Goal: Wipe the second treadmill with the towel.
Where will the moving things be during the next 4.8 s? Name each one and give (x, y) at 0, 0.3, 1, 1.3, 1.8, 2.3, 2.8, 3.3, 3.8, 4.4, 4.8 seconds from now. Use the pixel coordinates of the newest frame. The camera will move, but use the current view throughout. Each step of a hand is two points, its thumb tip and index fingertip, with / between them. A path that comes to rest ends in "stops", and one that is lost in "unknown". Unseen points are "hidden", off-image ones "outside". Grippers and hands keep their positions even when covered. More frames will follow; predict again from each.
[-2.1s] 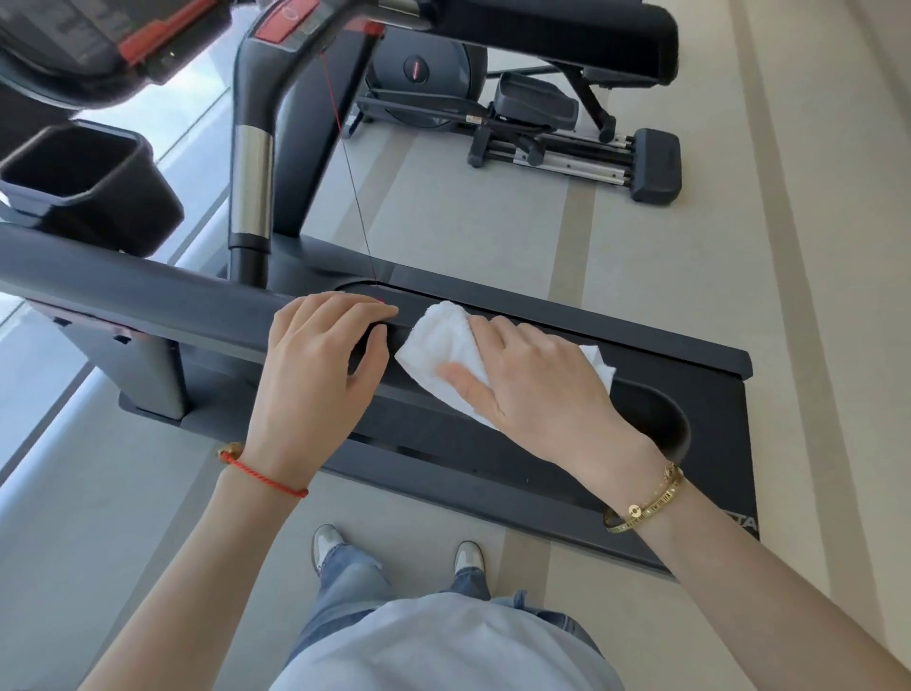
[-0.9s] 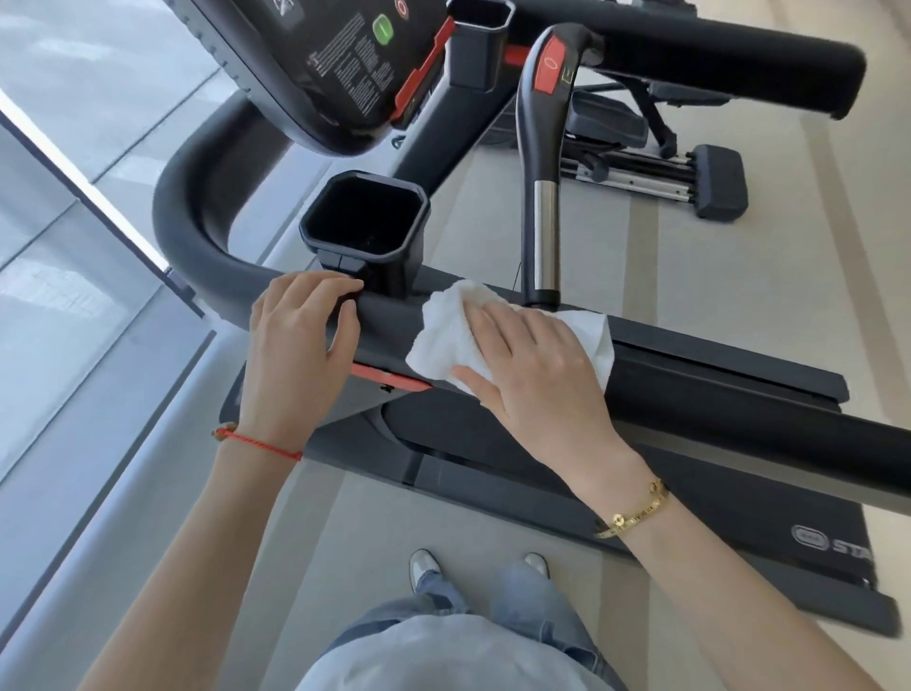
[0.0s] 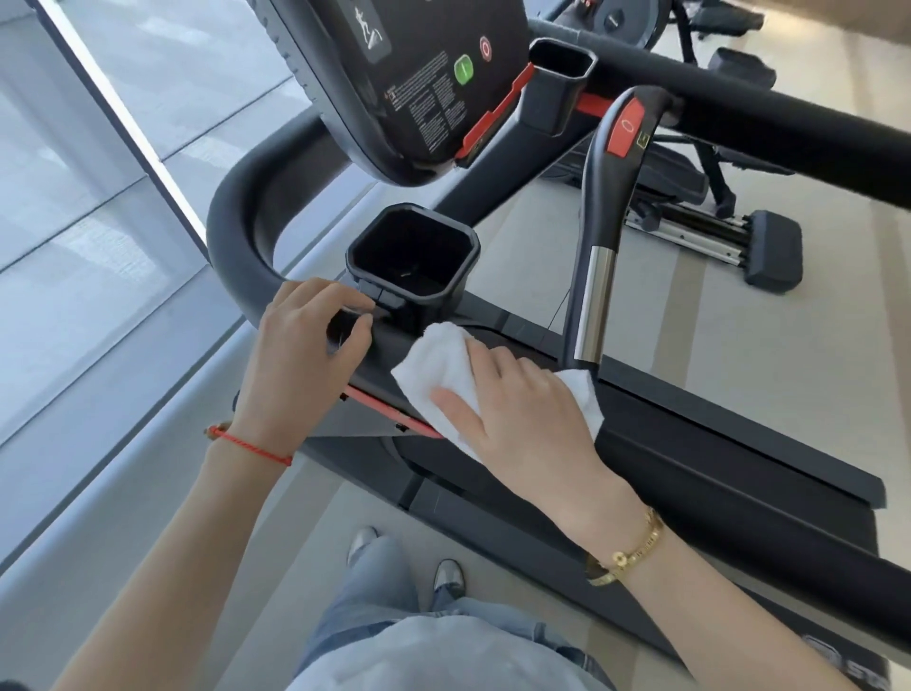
white towel: (458, 382) (403, 348) (501, 219) (449, 268) (433, 246) (429, 236) (448, 264) (449, 279) (415, 234) (447, 249) (448, 269)
left hand: (361, 316)/(368, 308) (334, 256)/(336, 246) (377, 227)/(385, 204) (380, 226)/(391, 211) (378, 221)/(386, 230) (379, 221)/(394, 215) (379, 221)/(393, 219) (381, 223)/(393, 221) (378, 226)/(376, 241) (379, 223)/(392, 221) (377, 226)/(386, 229)
right hand: (438, 386)/(473, 347) (382, 343)/(418, 329) (525, 174)/(531, 202) (445, 237)/(477, 224) (425, 223)/(432, 211) (414, 214)/(430, 219) (443, 258)/(478, 226) (441, 270)/(487, 253) (397, 219)/(418, 217) (434, 226)/(455, 238) (447, 247)/(471, 257)

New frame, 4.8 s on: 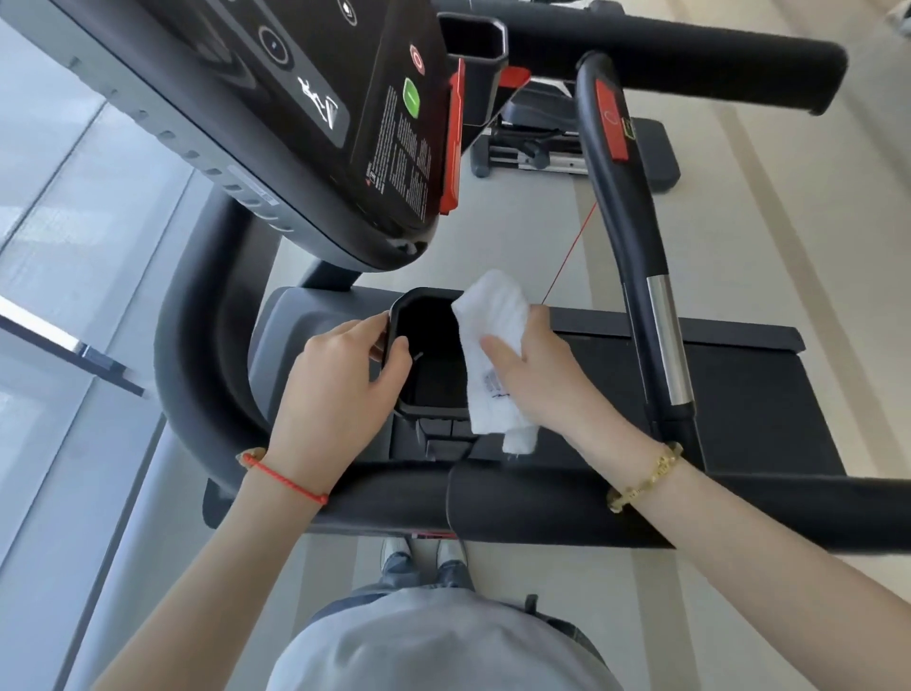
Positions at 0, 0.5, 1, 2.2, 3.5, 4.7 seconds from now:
left hand: (398, 335)/(402, 328) (403, 331)/(404, 327) (402, 333)/(401, 310) (403, 335)/(396, 304) (398, 352)/(395, 317) (400, 353)/(396, 318)
right hand: (485, 327)/(508, 324) (514, 350)/(474, 324) (460, 385)/(484, 391) (478, 381)/(511, 390) (507, 345)/(486, 323) (495, 364)/(497, 359)

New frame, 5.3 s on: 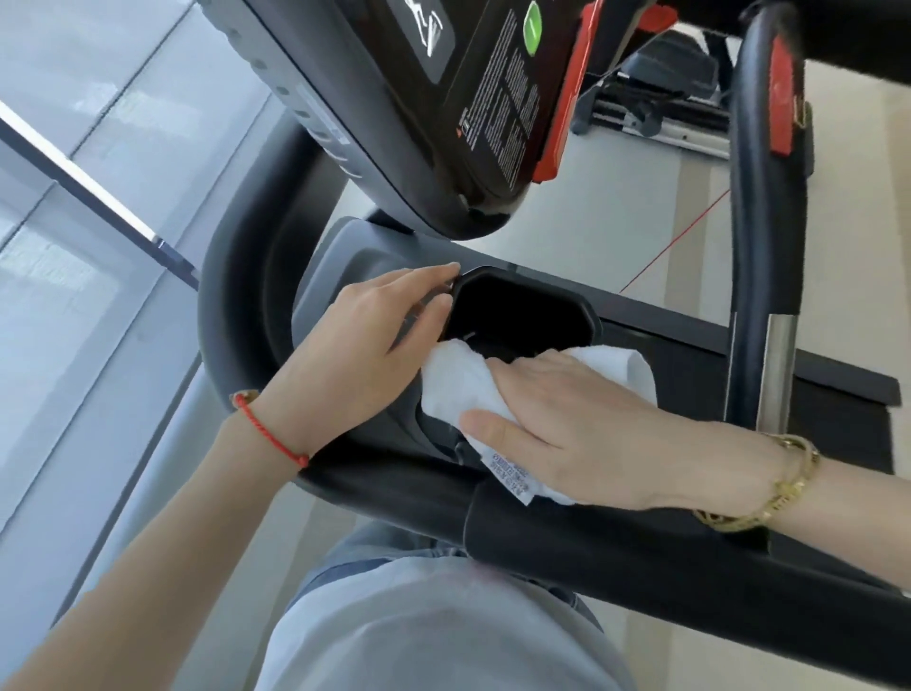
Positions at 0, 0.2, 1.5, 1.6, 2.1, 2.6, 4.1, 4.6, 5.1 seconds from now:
white towel: (491, 399) (491, 400) (460, 400) (461, 399) (519, 413) (542, 397) (509, 370) (513, 367) (500, 369)
left hand: (442, 297)/(460, 262) (456, 291)/(474, 256) (454, 263)/(487, 256) (451, 266)/(484, 251) (449, 296)/(467, 254) (457, 317)/(459, 250) (445, 328)/(452, 272) stops
right hand: (461, 406)/(506, 425) (474, 411)/(513, 429) (429, 324)/(462, 348) (420, 339)/(457, 350) (502, 424)/(527, 410) (522, 417)/(551, 424) (501, 389)/(524, 384) (502, 383)/(469, 374) (495, 383)/(479, 355)

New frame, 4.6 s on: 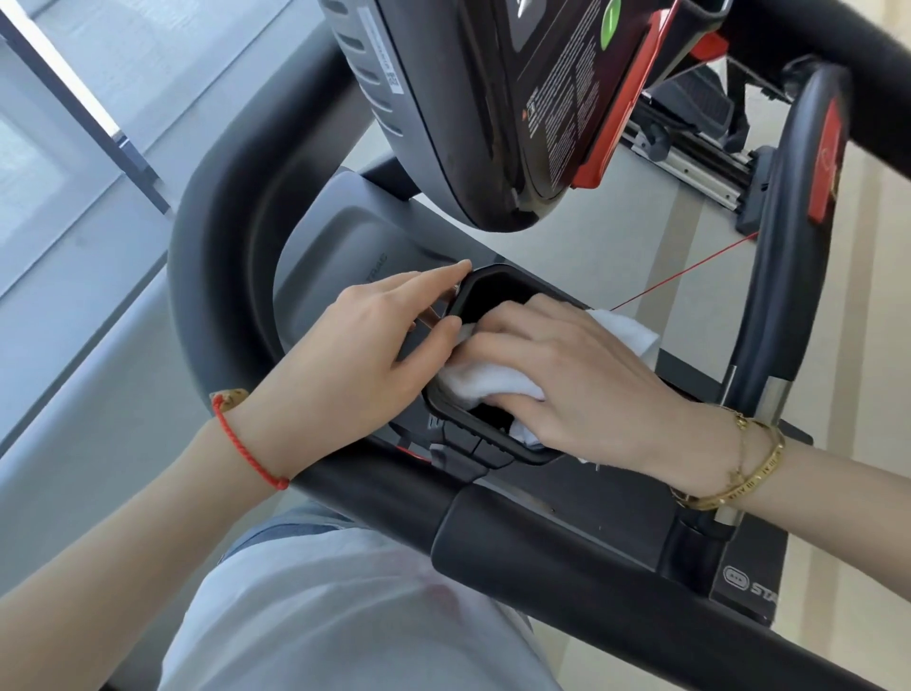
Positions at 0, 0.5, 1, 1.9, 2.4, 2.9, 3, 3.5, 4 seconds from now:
white towel: (512, 375) (494, 371) (514, 377) (547, 353) (597, 268) (529, 292) (552, 310) (560, 337) (570, 398)
left hand: (456, 321)/(470, 263) (455, 317)/(470, 257) (461, 317)/(473, 256) (469, 319)/(477, 252) (470, 324)/(470, 257) (467, 330)/(469, 268) (465, 330)/(470, 264) (468, 327)/(468, 263) (434, 367)/(457, 294)
right hand: (498, 388)/(466, 372) (487, 385)/(474, 352) (497, 392)/(506, 401) (538, 359)/(529, 319) (589, 276)/(604, 207) (530, 308)/(524, 257) (549, 318)/(545, 267) (557, 334)/(568, 264) (549, 414)/(592, 337)

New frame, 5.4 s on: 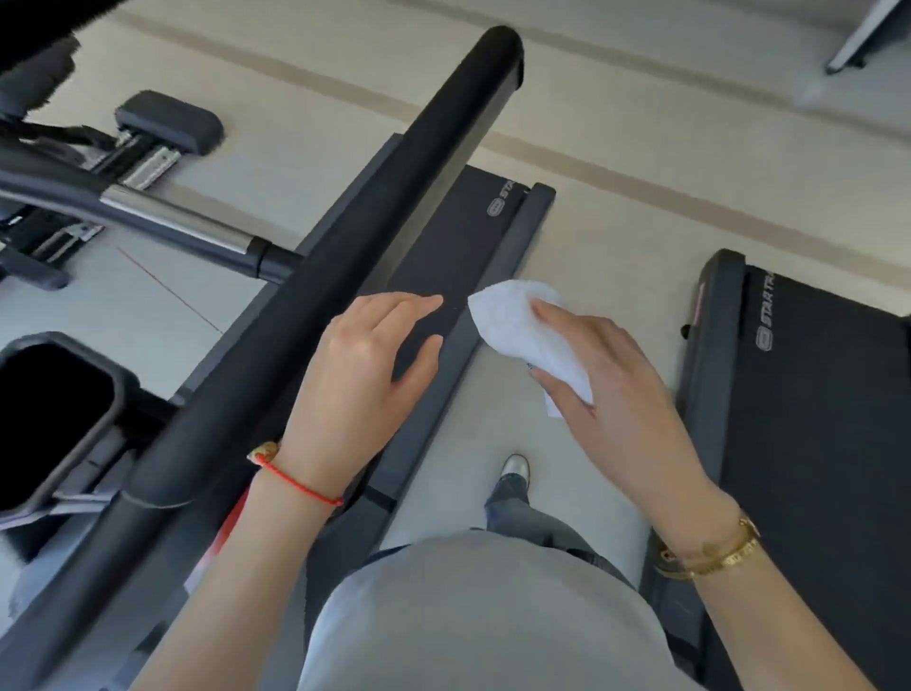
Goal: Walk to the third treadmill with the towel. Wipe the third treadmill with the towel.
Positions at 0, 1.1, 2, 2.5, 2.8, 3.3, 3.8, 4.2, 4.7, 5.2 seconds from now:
white towel: (527, 335) outside outside outside outside outside outside outside outside outside
left hand: (428, 340)/(431, 302) (858, 164)/(875, 158) outside outside outside outside outside outside outside outside
right hand: (542, 372)/(541, 309) (904, 235)/outside outside outside outside outside outside outside outside outside

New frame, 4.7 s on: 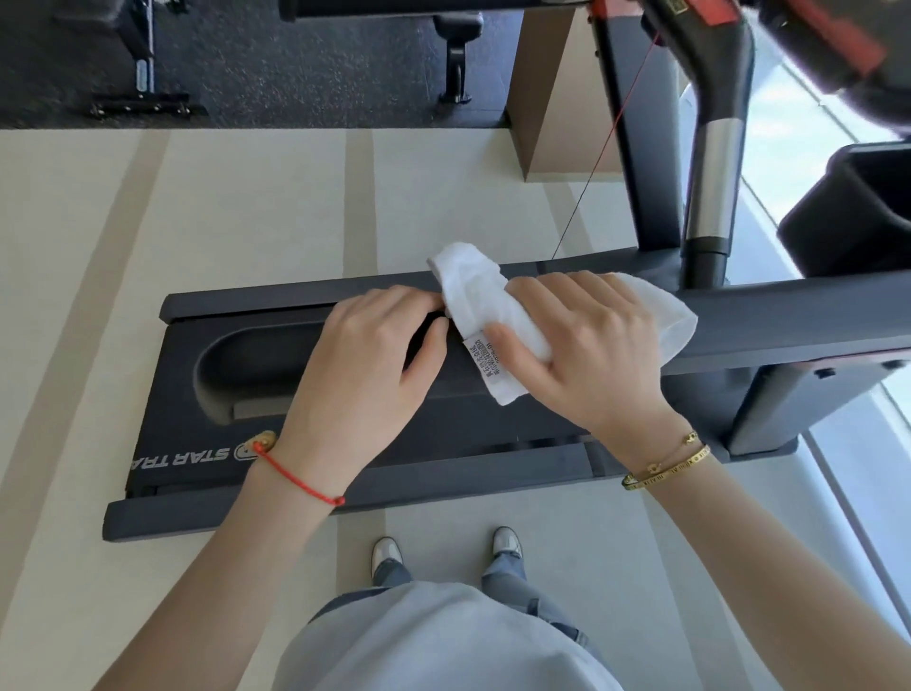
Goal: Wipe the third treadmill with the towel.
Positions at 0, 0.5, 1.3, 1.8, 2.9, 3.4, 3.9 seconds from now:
white towel: (520, 316) (726, 303) (623, 312) (455, 315) (356, 335) (331, 321) (375, 313)
left hand: (433, 319)/(437, 322) (612, 305)/(611, 301) (515, 309)/(505, 309) (319, 316)/(321, 314) (238, 337)/(264, 323) (241, 329)/(262, 325) (270, 327)/(287, 318)
right hand: (498, 308)/(525, 305) (706, 306)/(715, 282) (613, 307)/(618, 303) (441, 314)/(466, 325) (331, 375)/(337, 305) (297, 298)/(356, 324) (342, 291)/(399, 330)

